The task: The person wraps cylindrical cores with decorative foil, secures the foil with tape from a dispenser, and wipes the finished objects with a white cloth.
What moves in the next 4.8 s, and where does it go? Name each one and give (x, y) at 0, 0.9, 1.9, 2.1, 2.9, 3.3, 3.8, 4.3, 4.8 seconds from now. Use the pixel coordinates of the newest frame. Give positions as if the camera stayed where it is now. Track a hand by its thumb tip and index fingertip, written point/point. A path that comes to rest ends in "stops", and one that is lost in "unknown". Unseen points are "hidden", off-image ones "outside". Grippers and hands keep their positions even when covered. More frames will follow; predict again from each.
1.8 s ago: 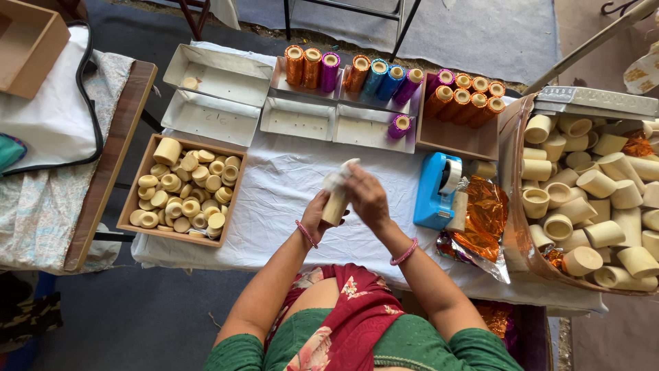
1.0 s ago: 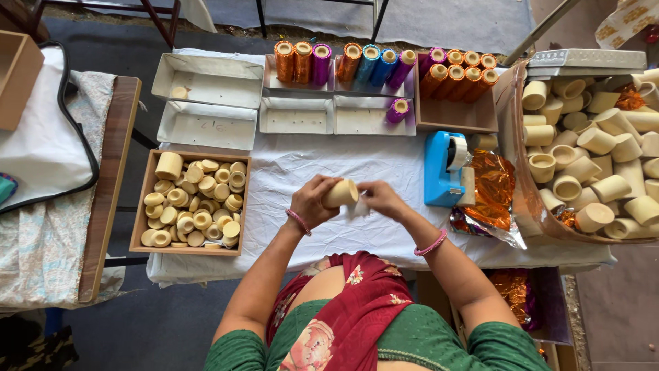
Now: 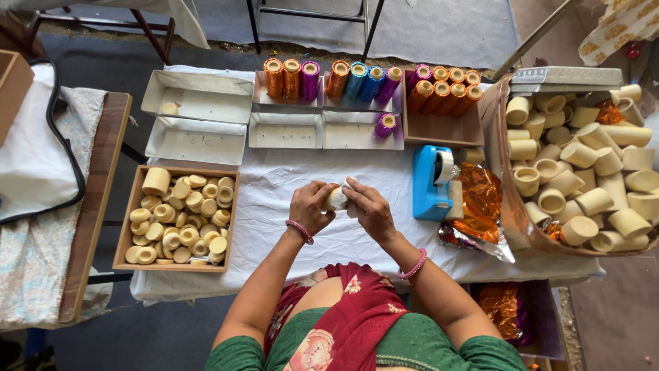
small white cloth: (344, 201) (353, 209) (329, 184) (325, 202) (324, 199) (324, 194) (331, 177) (326, 194) (326, 202)
left hand: (333, 211)/(336, 187) (339, 217)/(344, 195) (323, 187)/(329, 188) (327, 182)/(333, 186) stops
right hand: (352, 202)/(344, 191) (361, 206)/(356, 197) (339, 194)/(335, 185) (334, 212)/(326, 207) (329, 208)/(326, 198) (331, 202)/(329, 194) (336, 187)/(336, 179) (336, 201)/(331, 190) (331, 215)/(326, 206)

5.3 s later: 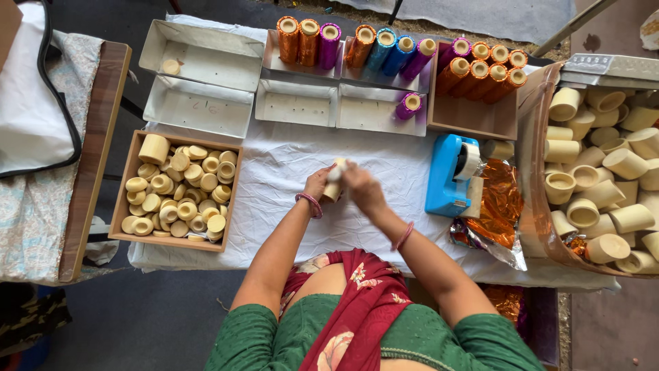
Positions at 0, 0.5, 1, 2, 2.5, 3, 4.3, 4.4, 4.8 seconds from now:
small white cloth: (339, 172) (346, 167) (337, 189) (353, 174) (339, 192) (339, 167) (341, 188) (341, 190) (353, 162)
right hand: (347, 182)/(342, 173) (351, 181)/(345, 171) (340, 198)/(327, 193) (346, 179)/(340, 172) (336, 206)/(329, 194) (343, 189)/(335, 176) (341, 192)/(339, 179) (333, 203)/(331, 191) (357, 174)/(356, 161)

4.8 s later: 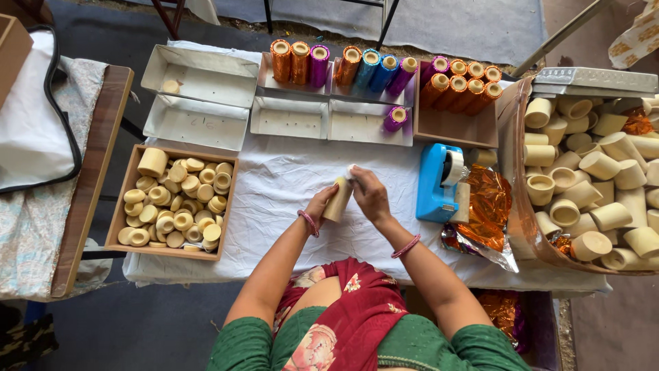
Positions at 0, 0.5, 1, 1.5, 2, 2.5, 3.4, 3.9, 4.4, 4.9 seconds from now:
small white cloth: (350, 172) (336, 203) (338, 189) (349, 184) (342, 199) (344, 183) (349, 183) (343, 208) (365, 175) (347, 182)
right hand: (354, 183)/(353, 171) (346, 208)/(337, 199) (343, 202)/(336, 193) (352, 192)/(348, 183) (344, 208)/(337, 198) (350, 195)/(344, 184) (352, 201)/(347, 189) (345, 218)/(338, 205) (369, 182)/(367, 172) (354, 193)/(346, 184)

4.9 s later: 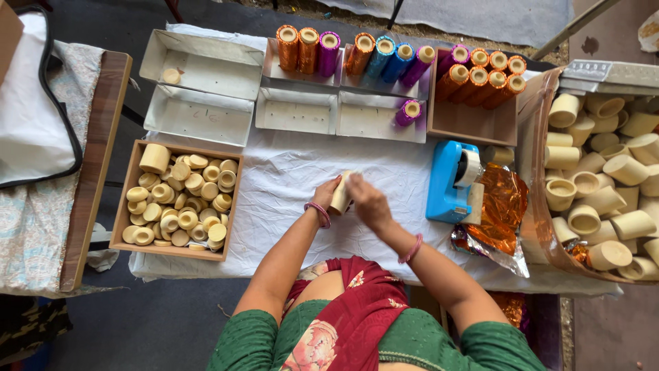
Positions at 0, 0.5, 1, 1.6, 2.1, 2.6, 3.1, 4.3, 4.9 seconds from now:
small white cloth: (351, 178) (338, 194) (346, 176) (339, 198) (338, 183) (342, 173) (358, 168) (340, 183) (341, 191)
left hand: (338, 177)/(346, 181) (342, 173)/(348, 178) (338, 175)/(344, 180) (339, 172)/(345, 179) (333, 172)/(344, 179) (333, 172)/(341, 179) (355, 198)/(343, 183) (348, 185)/(343, 172) (347, 188)/(343, 175)
right hand: (358, 190)/(350, 180) (341, 204)/(337, 199) (353, 185)/(354, 177) (336, 213)/(333, 208) (337, 197)/(336, 192) (350, 184)/(348, 178) (365, 170)/(363, 160) (345, 189)/(342, 180) (340, 195)/(343, 186)

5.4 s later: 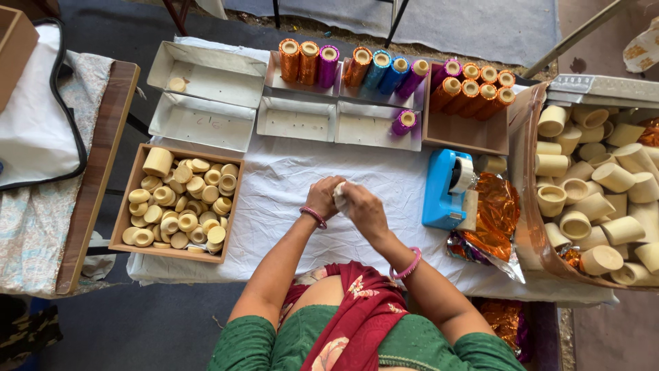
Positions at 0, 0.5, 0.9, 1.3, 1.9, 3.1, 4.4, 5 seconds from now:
cream cylindrical core: (339, 192) (340, 191) (341, 193) (339, 192) (340, 193) (337, 201) (351, 198) (350, 198)
small white cloth: (341, 198) (344, 189) (339, 196) (345, 194) (347, 197) (343, 185) (342, 207) (344, 205)
left hand: (348, 196)/(345, 182) (343, 196)/(344, 182) (345, 195)/(345, 183) (345, 197)/(345, 185) (344, 199)/(344, 185) (335, 183)/(342, 188) (346, 190)/(351, 198) (343, 188)/(349, 198)
right hand: (346, 191)/(345, 184) (348, 192)/(347, 181) (342, 202)/(341, 193) (345, 199)/(345, 190) (347, 196)/(346, 188) (352, 195)/(344, 188) (349, 213)/(344, 206) (350, 214)/(345, 209)

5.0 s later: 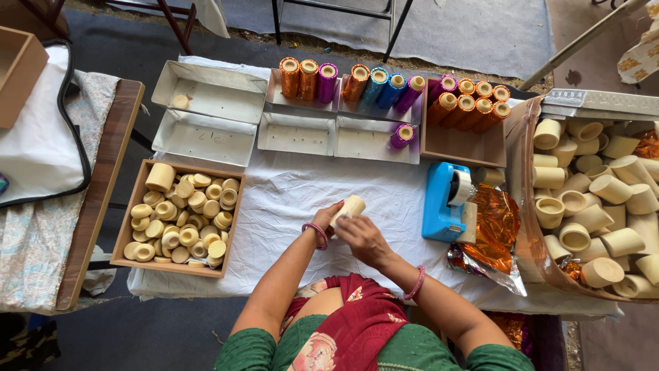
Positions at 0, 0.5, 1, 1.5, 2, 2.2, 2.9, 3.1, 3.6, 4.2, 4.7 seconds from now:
small white cloth: (342, 217) (353, 226) (362, 194) (355, 201) (356, 198) (356, 196) (353, 199) (347, 196) (350, 201) (337, 211) (346, 197)
left hand: (341, 200)/(348, 210) (351, 237)/(347, 201) outside/(383, 369) outside outside outside (351, 196)/(353, 166) (348, 223)/(340, 185) (332, 199)/(341, 207) stops
right hand: (348, 226)/(343, 221) (353, 221)/(350, 211) (355, 209)/(355, 205) (354, 213)/(351, 210) (355, 211)/(352, 207) (354, 208)/(353, 204) (354, 210)/(348, 204) (354, 205)/(352, 198) (352, 207)/(348, 198) (347, 213)/(336, 205) (346, 206)/(343, 196)

